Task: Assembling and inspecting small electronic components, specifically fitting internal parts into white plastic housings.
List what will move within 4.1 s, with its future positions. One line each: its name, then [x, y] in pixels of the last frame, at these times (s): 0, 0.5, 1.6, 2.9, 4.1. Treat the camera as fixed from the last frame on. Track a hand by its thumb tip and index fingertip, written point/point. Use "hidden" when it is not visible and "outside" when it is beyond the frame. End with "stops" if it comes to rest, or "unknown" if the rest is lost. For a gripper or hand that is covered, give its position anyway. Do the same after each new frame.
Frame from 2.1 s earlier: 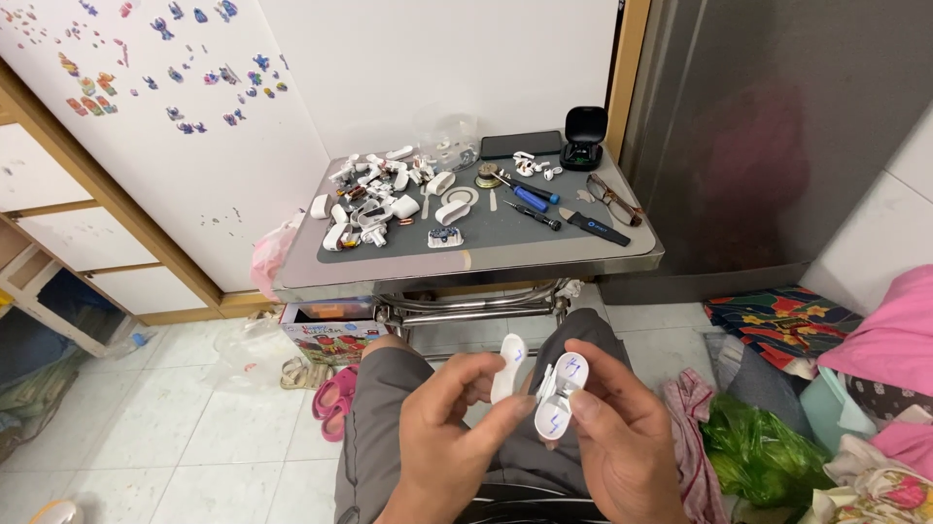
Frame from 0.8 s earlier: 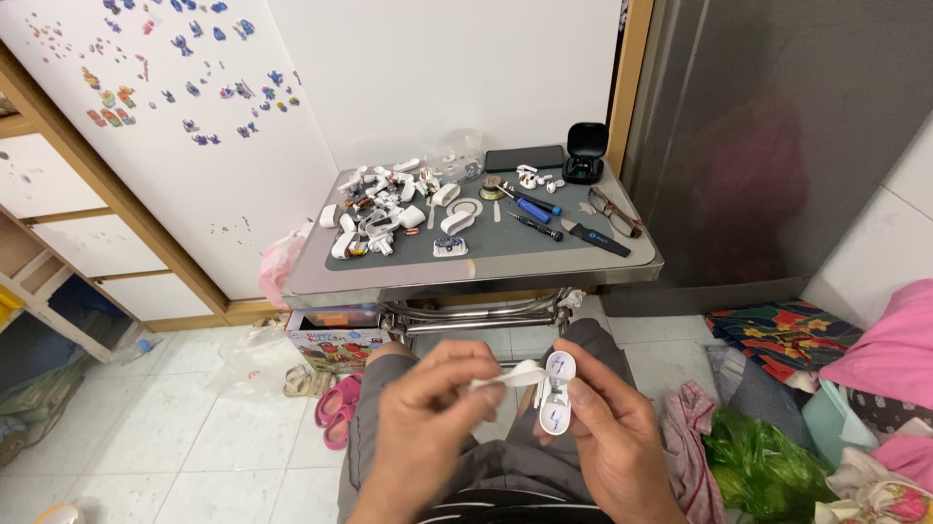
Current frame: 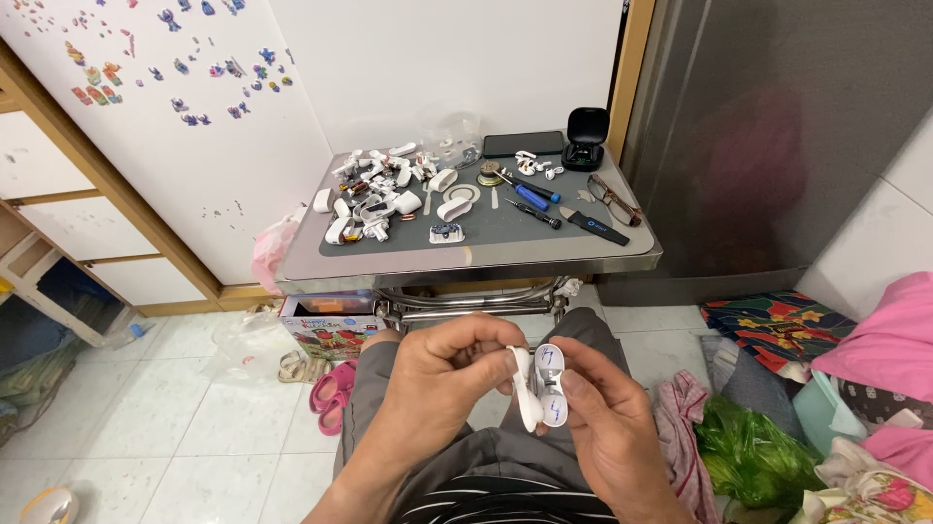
white lid liner with hinge and blue marks: [551, 386] [548, 385] [534, 387] [561, 251] [539, 180]
white lid liner with blue cross: [525, 389] [500, 400] [538, 375] [568, 246] [543, 174]
left hand: [517, 357]/[522, 347] [506, 367]/[505, 364] [535, 397]/[508, 428] unknown
right hand: [570, 377]/[552, 343] [567, 375]/[551, 342] [537, 381]/[537, 341] [564, 241]/[577, 233] [541, 172]/[553, 161]

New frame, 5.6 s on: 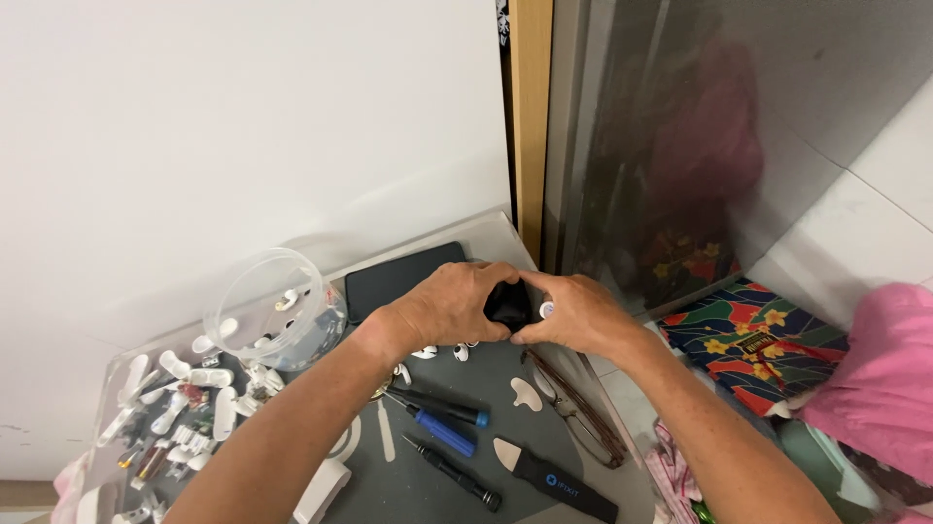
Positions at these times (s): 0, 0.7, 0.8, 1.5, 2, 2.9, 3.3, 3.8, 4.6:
white lid liner with hinge and blue marks: hidden hidden hidden hidden hidden [671, 389] [580, 487] [404, 516] [402, 480]
white lid liner with blue cross: [547, 310] hidden hidden hidden [579, 326] [673, 386] [580, 484] [405, 512] outside
black earbud charging case: [509, 304] [544, 284] [556, 288] [571, 301] [534, 292] [500, 289] [500, 296] stops
left hand: [508, 335]/[513, 282] [557, 321]/[560, 243] [569, 338]/[570, 245] [579, 357]/[590, 266] [520, 255]/[534, 248] [483, 242]/[512, 235] [463, 262]/[488, 208] outside/[395, 515] outside
right hand: [515, 349]/[517, 275] [541, 322]/[557, 317] [560, 318]/[570, 333] [570, 335]/[585, 373] [540, 340]/[531, 320] [685, 358]/[661, 328] [576, 457]/[555, 400] [394, 497]/[388, 454] [410, 486]/[405, 444]

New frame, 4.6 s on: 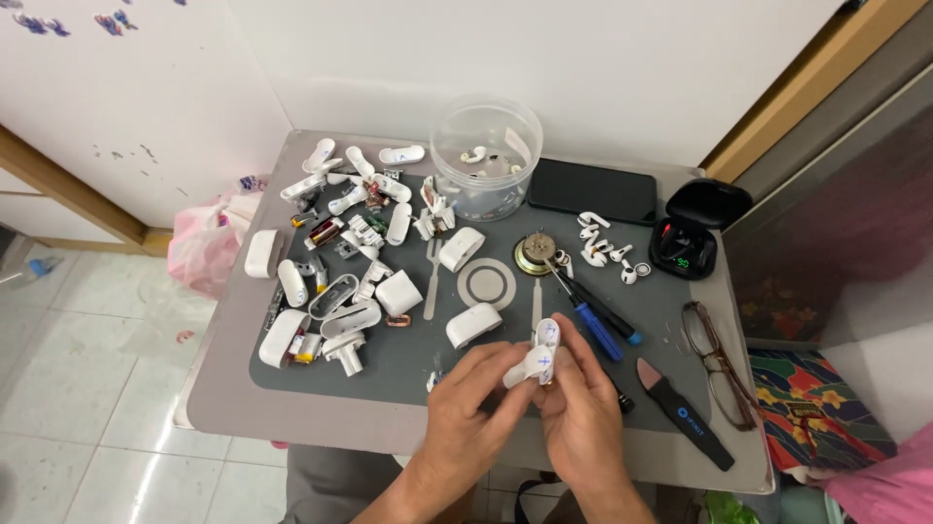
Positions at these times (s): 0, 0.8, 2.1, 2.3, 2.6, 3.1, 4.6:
white lid liner with hinge and blue marks: [547, 345] [541, 372] [545, 384] [533, 393] [530, 391] [539, 382] [532, 375]
white lid liner with blue cross: [529, 365] [535, 358] [547, 378] [544, 385] [542, 386] [537, 387] [532, 366]
left hand: [532, 380]/[530, 351] [518, 351]/[550, 351] [564, 410]/[558, 349] [547, 376]/[551, 355] [539, 374]/[554, 362] [528, 375]/[523, 385] [513, 390]/[523, 371]
right hand: [561, 352]/[554, 320] [560, 362]/[535, 335] [548, 385]/[526, 343] [543, 386]/[526, 344] [553, 379]/[528, 344] [552, 371]/[519, 344] [547, 374]/[525, 350]

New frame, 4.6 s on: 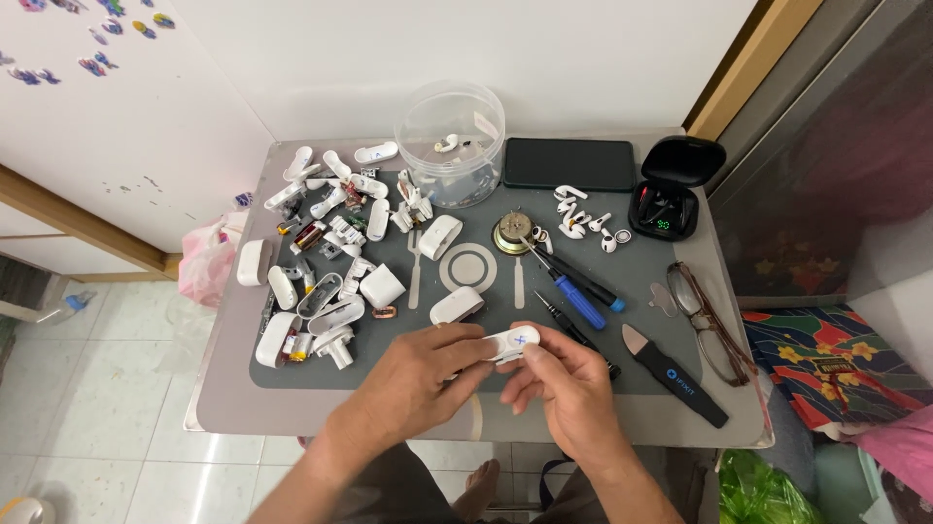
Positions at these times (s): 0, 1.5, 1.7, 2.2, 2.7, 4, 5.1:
white lid liner with blue cross: [512, 342] [510, 333] [510, 333] [511, 341] [505, 346] [519, 361] [528, 342]
left hand: [489, 366]/[498, 347] [491, 339]/[498, 316] [493, 338]/[500, 321] [494, 346]/[504, 330] [489, 349]/[495, 329] [502, 372]/[509, 343] [502, 332]/[519, 320]
right hand: [529, 349]/[509, 328] [529, 340]/[513, 320] [523, 342]/[513, 322] [510, 348]/[509, 333] [534, 361]/[513, 331] [517, 372]/[519, 353] [558, 344]/[531, 324]

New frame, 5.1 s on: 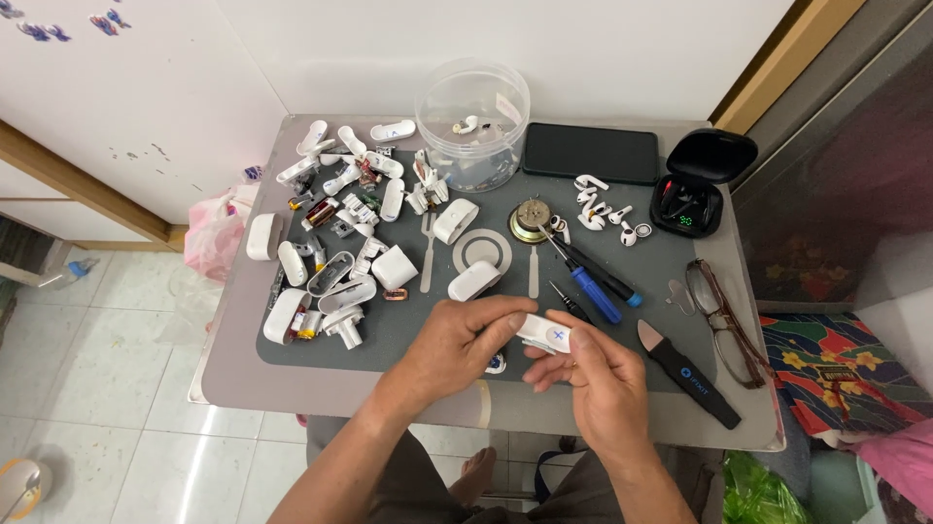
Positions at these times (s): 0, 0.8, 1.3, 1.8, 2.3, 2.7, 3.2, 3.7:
white lid liner with hinge and blue marks: [542, 339] [590, 322] [588, 327] [577, 331] [612, 355] [574, 381] [567, 362] [565, 362]
white lid liner with blue cross: [544, 332] [593, 318] [590, 324] [578, 328] [612, 353] [574, 381] [567, 362] [565, 362]
left hand: [519, 320]/[536, 308] [476, 359]/[483, 338] [427, 341]/[431, 332] [430, 333]/[437, 325] [474, 291]/[477, 267] [457, 296]/[475, 270] [463, 296]/[480, 264] [462, 282]/[478, 260]
right hand: [574, 336]/[546, 314] [620, 328]/[601, 308] [606, 340]/[600, 322] [597, 341]/[590, 313] [631, 353]/[607, 346] [570, 351]/[572, 379] [539, 325]/[539, 305] [547, 319]/[540, 293]

